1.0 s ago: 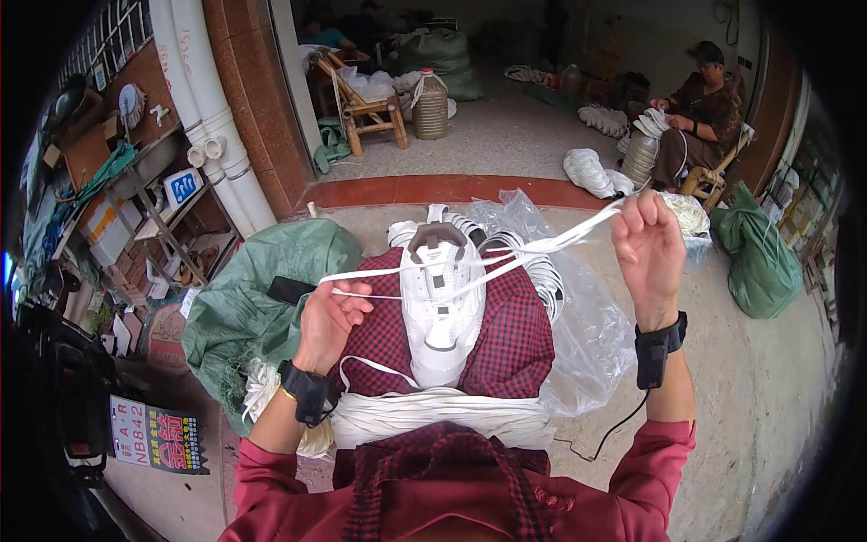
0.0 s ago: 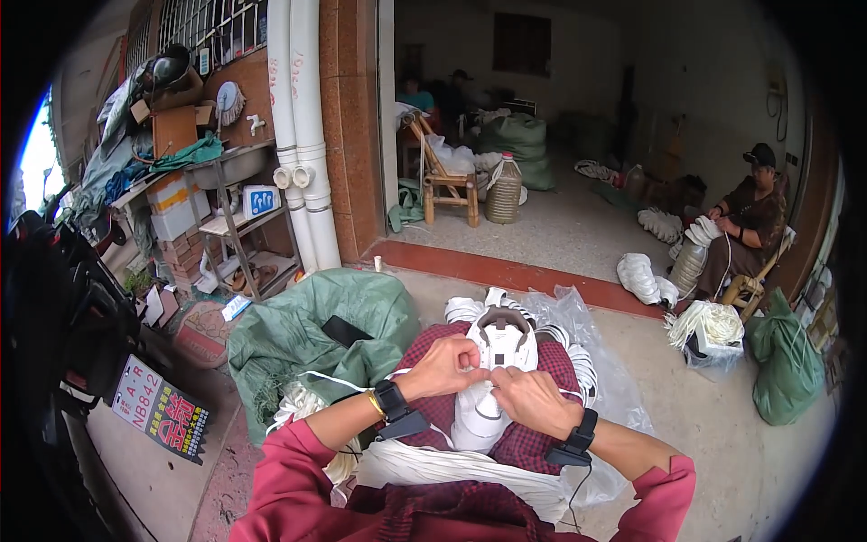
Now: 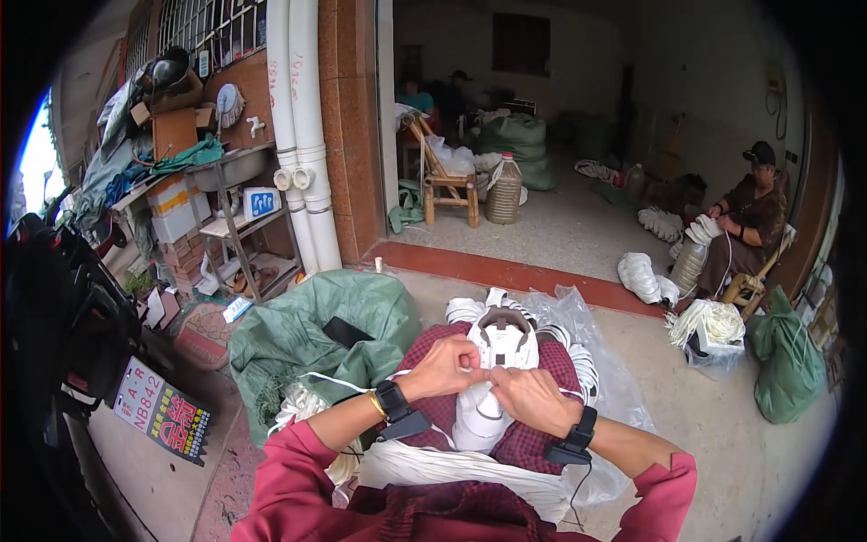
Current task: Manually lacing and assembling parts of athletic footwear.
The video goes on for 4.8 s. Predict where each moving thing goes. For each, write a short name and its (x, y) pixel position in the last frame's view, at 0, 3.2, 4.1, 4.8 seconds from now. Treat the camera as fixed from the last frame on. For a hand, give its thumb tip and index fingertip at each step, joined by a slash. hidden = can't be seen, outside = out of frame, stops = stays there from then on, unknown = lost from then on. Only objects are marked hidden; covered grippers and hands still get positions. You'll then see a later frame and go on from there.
left hand: (487, 372)/(473, 367) (194, 526)/(212, 531) (498, 383)/(514, 385) (515, 402)/(530, 375)
right hand: (499, 391)/(501, 380) (511, 374)/(525, 378) (527, 388)/(516, 379) (533, 377)/(518, 374)

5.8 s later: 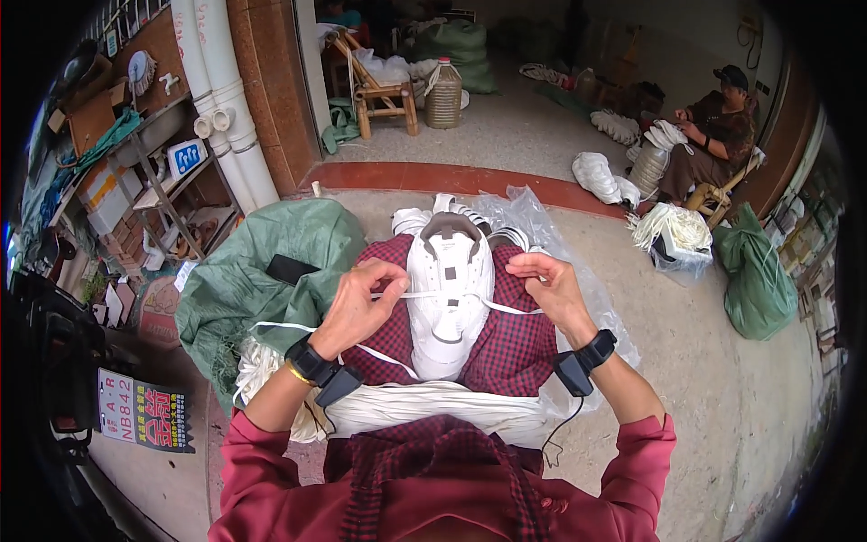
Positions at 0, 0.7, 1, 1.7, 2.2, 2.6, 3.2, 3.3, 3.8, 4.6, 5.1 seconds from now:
white shoelace: (450, 297) (451, 302) (457, 303) (449, 307) (444, 306) (446, 305) (454, 307) (442, 313) (449, 302) stops
left hand: (403, 283)/(400, 277) (427, 294)/(416, 300) (425, 297)/(413, 303) (423, 307)/(412, 300) (366, 300)/(373, 293) (237, 276)/(244, 267) (137, 284)/(136, 274) (120, 299)/(119, 288) (324, 257)/(329, 243) (418, 289)/(421, 282) (422, 304)/(425, 293)
right hand: (522, 279)/(511, 275) (476, 298)/(491, 311) (491, 300)/(502, 303) (493, 305)/(504, 299) (512, 317)/(513, 309) (611, 317)/(613, 312) (724, 331)/(727, 326) (728, 313)/(730, 306) (529, 267)/(524, 260) (475, 303)/(473, 303) (470, 303)/(470, 293)

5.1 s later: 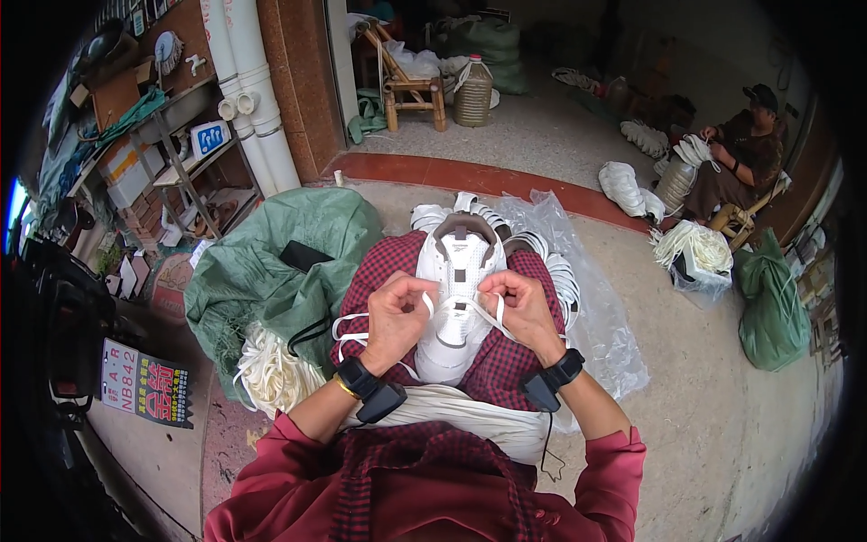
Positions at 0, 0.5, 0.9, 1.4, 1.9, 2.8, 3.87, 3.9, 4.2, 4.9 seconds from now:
white shoelace: (458, 304) (459, 306) (456, 304) (452, 298) (434, 292) (461, 305) (459, 291) (460, 288) (460, 283) (460, 292)
white sneaker upper: (457, 298) (456, 303) (454, 300) (450, 298) (431, 306) (455, 311) (459, 298) stops
left hand: (430, 298)/(434, 287) (425, 298)/(447, 280) (429, 300)/(433, 286) (421, 280)/(434, 277) (415, 273)/(409, 269) (465, 273)/(467, 275) (291, 199)/(303, 197) (269, 199)/(280, 196) (255, 214)/(249, 207) (449, 304)/(446, 289)
right hand: (479, 301)/(481, 291) (488, 290)/(477, 271) (490, 317)/(480, 297) (494, 285)/(472, 286) (446, 224)/(442, 237) (478, 257)/(466, 270) (519, 274)/(526, 269) (533, 267)/(539, 262) (634, 262)/(639, 262) (485, 289)/(487, 283)

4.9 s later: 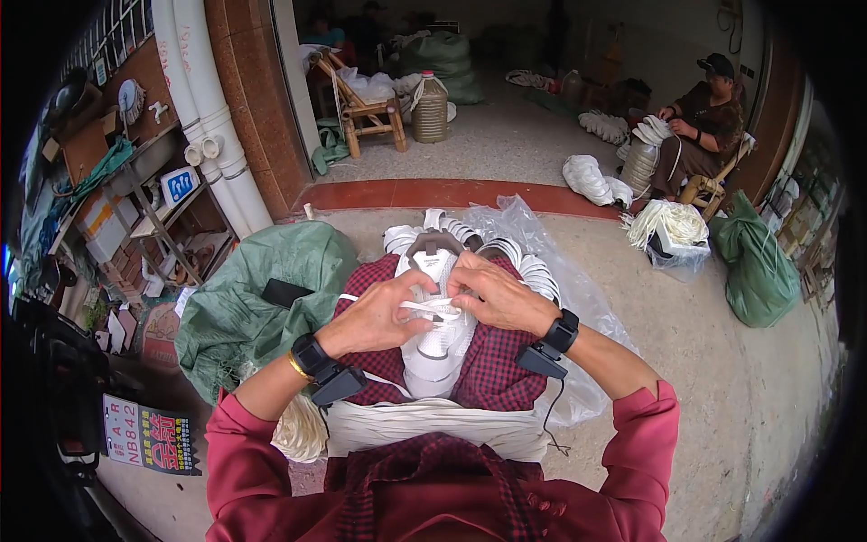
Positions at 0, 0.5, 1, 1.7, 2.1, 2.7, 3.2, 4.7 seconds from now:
white shoelace: (435, 308) (433, 305) (432, 309) (456, 293) (442, 311) (436, 301) (440, 301) (416, 298)
white sneaker upper: (435, 318) (432, 316) (430, 318) (441, 314) (438, 316) (434, 314) (439, 316) (419, 312)
left hand: (426, 320)/(421, 307) (409, 309)/(424, 314) (406, 303)/(419, 310) (435, 336)/(439, 280) (437, 337)/(442, 279) (409, 297)/(391, 304) (416, 270)/(412, 252) (391, 269)/(390, 259)
right hand: (459, 300)/(460, 294) (455, 304)/(459, 296) (457, 303)/(460, 297) (525, 251)/(525, 237) (461, 330)/(468, 319) (474, 314)/(453, 287) (476, 278)/(473, 250) (423, 271)/(444, 258)

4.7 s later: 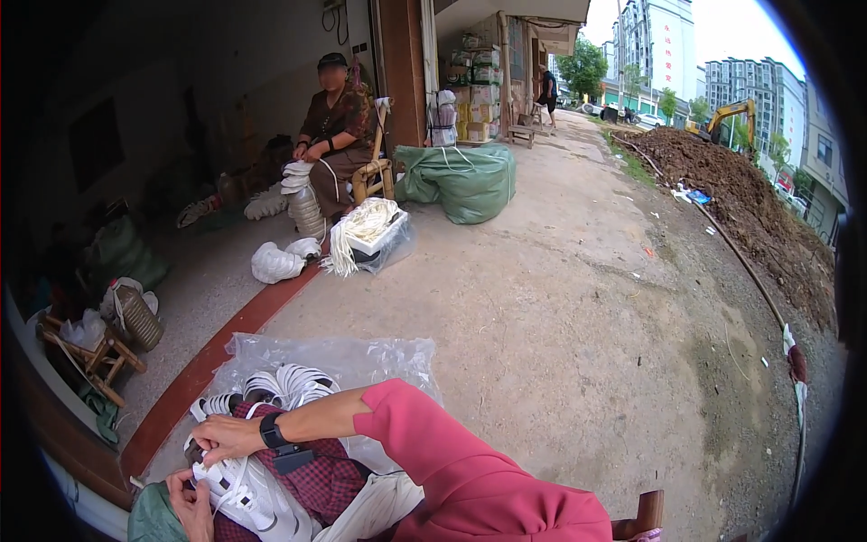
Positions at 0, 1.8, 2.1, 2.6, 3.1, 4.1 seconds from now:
left hand: (201, 484)/(194, 477) (220, 492)/(221, 506) (221, 499)/(212, 500) unknown
right hand: (213, 467)/(214, 446) (286, 429)/(274, 426) (291, 412)/(281, 412) (342, 312)/(340, 308) (395, 239)/(386, 236) (254, 462)/(248, 457)

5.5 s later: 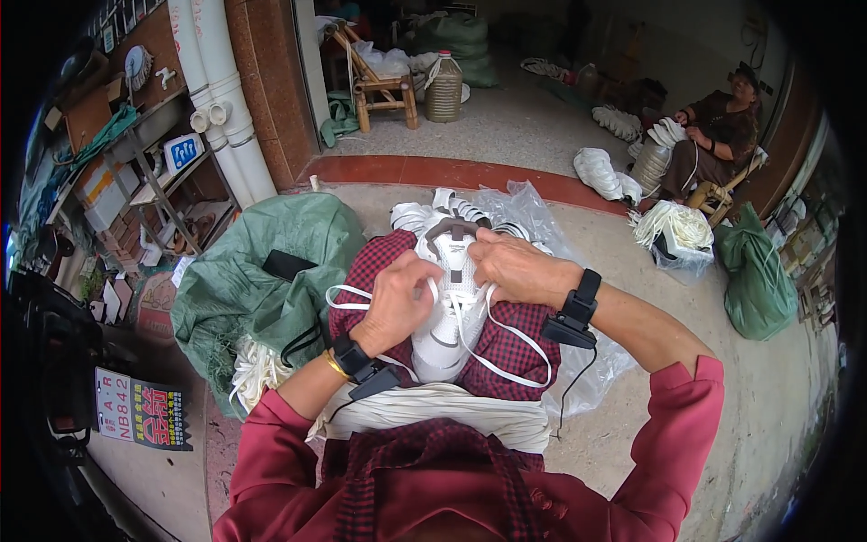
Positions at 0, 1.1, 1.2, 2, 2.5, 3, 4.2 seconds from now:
white shoelace: (455, 301) (467, 288) (465, 285) (455, 302) (452, 275) (455, 289) (457, 273)
left hand: (423, 284)/(437, 268) (443, 276)/(440, 264) (456, 263)/(450, 259) (471, 242)/(480, 260) (247, 212)/(258, 213) (420, 297)/(427, 274) (422, 260)/(409, 258)
right hand: (499, 295)/(484, 281) (478, 223)/(473, 243) (480, 227)/(473, 245) (498, 283)/(483, 265) (630, 251)/(621, 250) (504, 296)/(499, 276) (503, 281)/(491, 263)

